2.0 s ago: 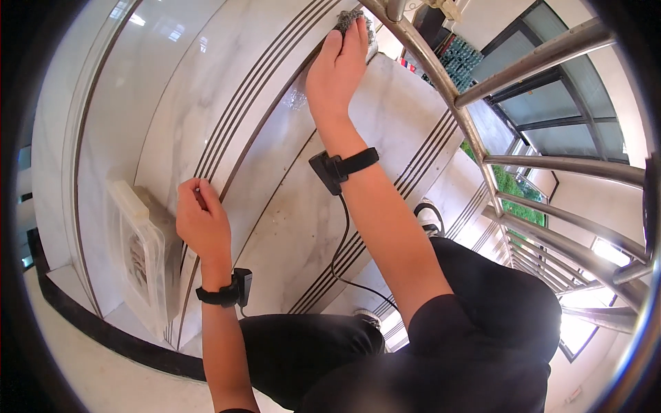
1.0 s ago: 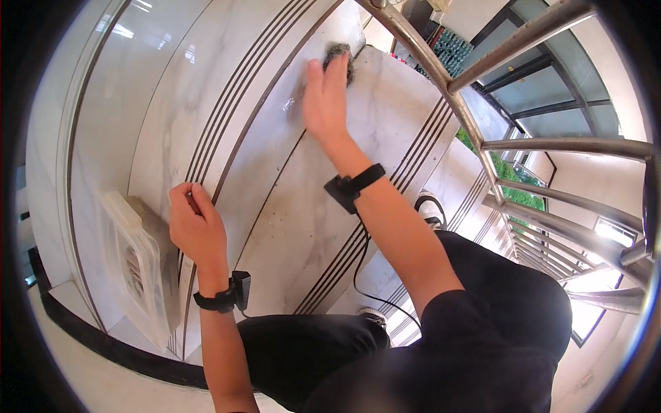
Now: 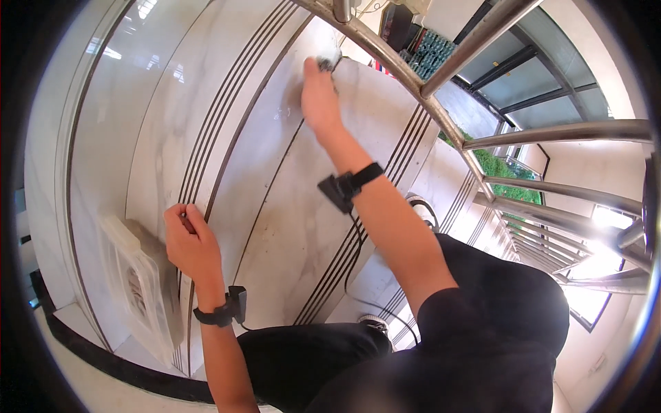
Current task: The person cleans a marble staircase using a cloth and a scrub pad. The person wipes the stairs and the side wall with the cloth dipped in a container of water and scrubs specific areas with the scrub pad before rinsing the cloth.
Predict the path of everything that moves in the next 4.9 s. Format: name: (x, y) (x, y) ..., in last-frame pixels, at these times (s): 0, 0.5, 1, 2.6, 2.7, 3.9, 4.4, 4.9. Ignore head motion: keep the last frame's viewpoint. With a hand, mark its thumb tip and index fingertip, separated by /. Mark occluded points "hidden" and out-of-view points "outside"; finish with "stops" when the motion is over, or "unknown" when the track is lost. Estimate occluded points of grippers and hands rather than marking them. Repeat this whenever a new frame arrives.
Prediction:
steel wool scrub pad: (325, 68) (312, 44) (343, 55) (268, 187) (264, 194) (238, 202) (220, 269) (208, 284)
left hand: (188, 205)/(185, 209) (186, 206)/(183, 210) (187, 203)/(184, 207) (188, 208)/(186, 209) (189, 207)/(187, 207) (163, 303)/(149, 307) (161, 307)/(154, 316) (158, 303)/(151, 314)
right hand: (310, 54)/(322, 60) (281, 39)/(312, 25) (319, 47)/(332, 42) (238, 210)/(262, 173) (239, 212)/(261, 176) (232, 215)/(231, 213) (224, 278)/(220, 278) (216, 290)/(210, 291)

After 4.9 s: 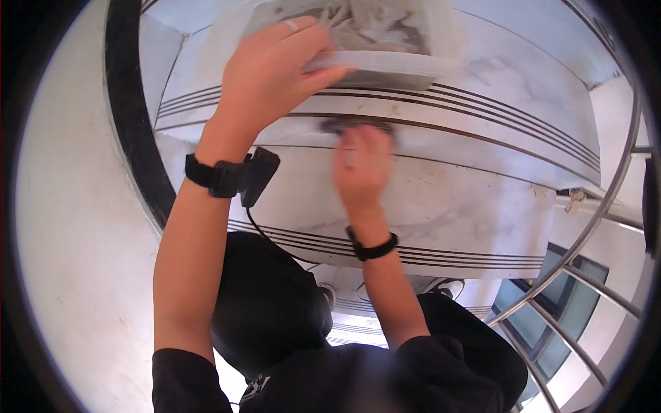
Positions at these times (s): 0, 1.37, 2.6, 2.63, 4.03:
steel wool scrub pad: (357, 129) (305, 131) (293, 143) (292, 143) (263, 122)
translucent plastic container with water and cloth: (341, 33) (345, 35) (356, 41) (360, 41) (322, 27)
left hand: (343, 66)/(319, 53) (334, 63)/(326, 53) (330, 62)/(316, 53) (332, 61)/(318, 52) (259, 114)/(270, 125)
right hand: (347, 139)/(353, 135) (286, 151)/(290, 123) (284, 155)/(294, 133) (280, 154)/(291, 131) (369, 130)/(352, 109)

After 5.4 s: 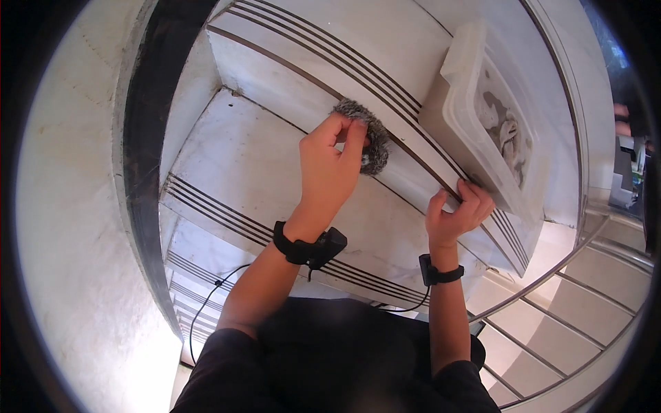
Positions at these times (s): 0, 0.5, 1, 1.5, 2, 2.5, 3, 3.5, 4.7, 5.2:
steel wool scrub pad: (360, 135) (353, 144) (339, 125) (285, 80) (288, 81) (280, 89) (318, 97) (266, 83) (228, 40) (229, 89)
left hand: (359, 130)/(356, 135) (346, 137)/(345, 143) (345, 123)/(337, 122) (298, 85)/(292, 90) (297, 82)/(292, 92) (273, 85)/(270, 90) (307, 85)/(301, 89) (262, 75)/(258, 83) (267, 82)/(240, 43) (266, 103)/(241, 74)
right hand: (444, 189)/(460, 182) (444, 190)/(459, 182) (447, 189)/(461, 181) (450, 190)/(464, 182) (448, 188)/(463, 179) (450, 188)/(463, 177) (449, 189)/(464, 177) (355, 129)/(345, 73) (339, 134)/(337, 70) (338, 131)/(339, 69)

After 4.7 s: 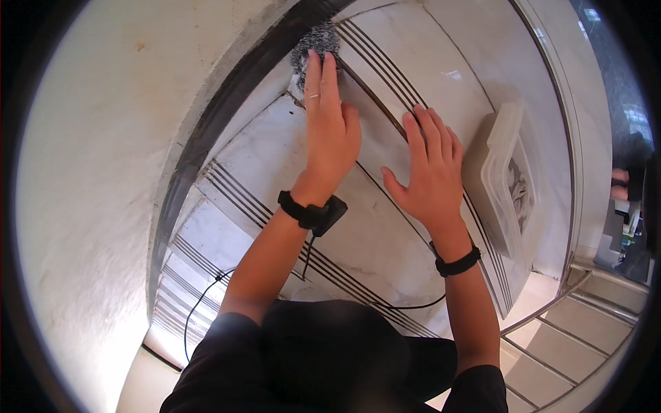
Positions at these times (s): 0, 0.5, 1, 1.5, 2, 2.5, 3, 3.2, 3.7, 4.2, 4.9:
steel wool scrub pad: (316, 54) (296, 97) (316, 73) (308, 112) (296, 91) (316, 115) (318, 69) (292, 93) (301, 103) (319, 121) (294, 99)
left hand: (338, 105)/(327, 62) (326, 121)/(311, 88) (352, 124)/(340, 85) (336, 144)/(321, 110) (334, 117)/(305, 88) (340, 144)/(317, 112) (353, 122)/(325, 79) (327, 123)/(300, 92) (334, 132)/(305, 104) (347, 150)/(320, 111) (327, 124)/(293, 97)

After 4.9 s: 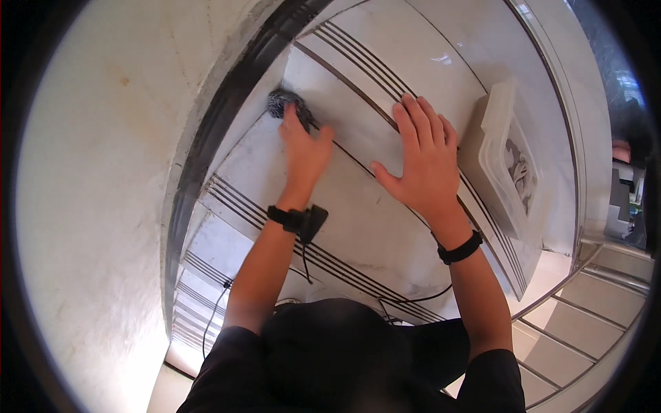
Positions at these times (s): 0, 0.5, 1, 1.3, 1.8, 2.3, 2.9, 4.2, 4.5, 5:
steel wool scrub pad: (288, 106) (285, 106) (286, 108) (304, 116) (306, 113) (315, 124) (302, 174) (273, 82) (261, 104) (275, 63)
left hand: (324, 127)/(288, 104) (321, 123)/(288, 96) (324, 133)/(296, 103) (339, 152)/(314, 120) (344, 156)/(321, 121) (346, 152)/(326, 121) (291, 174)/(296, 163) (241, 133)/(229, 86) (244, 138)/(225, 85) (242, 143)/(220, 92)
right hand: (381, 162)/(399, 110) (380, 162)/(398, 110) (379, 162)/(398, 110) (380, 163)/(400, 111) (375, 165)/(399, 112) (384, 172)/(384, 163) (300, 183)/(300, 164) (225, 131)/(253, 90) (218, 141)/(247, 100) (221, 112)/(261, 74)

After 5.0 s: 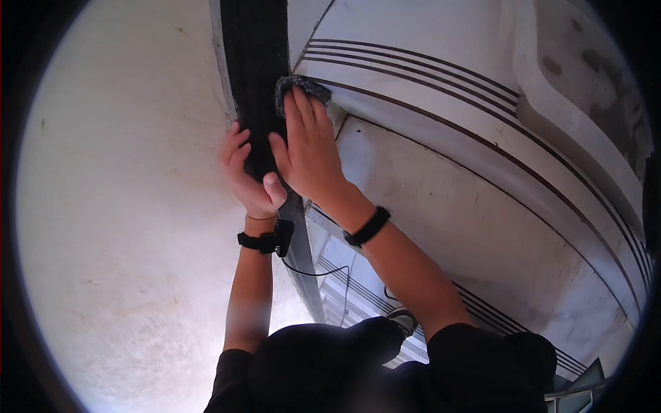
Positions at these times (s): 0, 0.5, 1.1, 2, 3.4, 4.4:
steel wool scrub pad: (302, 94) (338, 116) (344, 121) (344, 122) (321, 155) (325, 175)
left hand: (272, 174)/(246, 144) (278, 175)/(249, 145) (281, 174)/(247, 142) (283, 175)/(247, 143) (289, 182)/(254, 144) (292, 177)/(257, 141)
right hand: (277, 149)/(295, 108) (296, 144)/(326, 113) (298, 148)/(330, 124) (300, 130)/(326, 127) (299, 196)/(305, 162) (302, 211)/(310, 178)

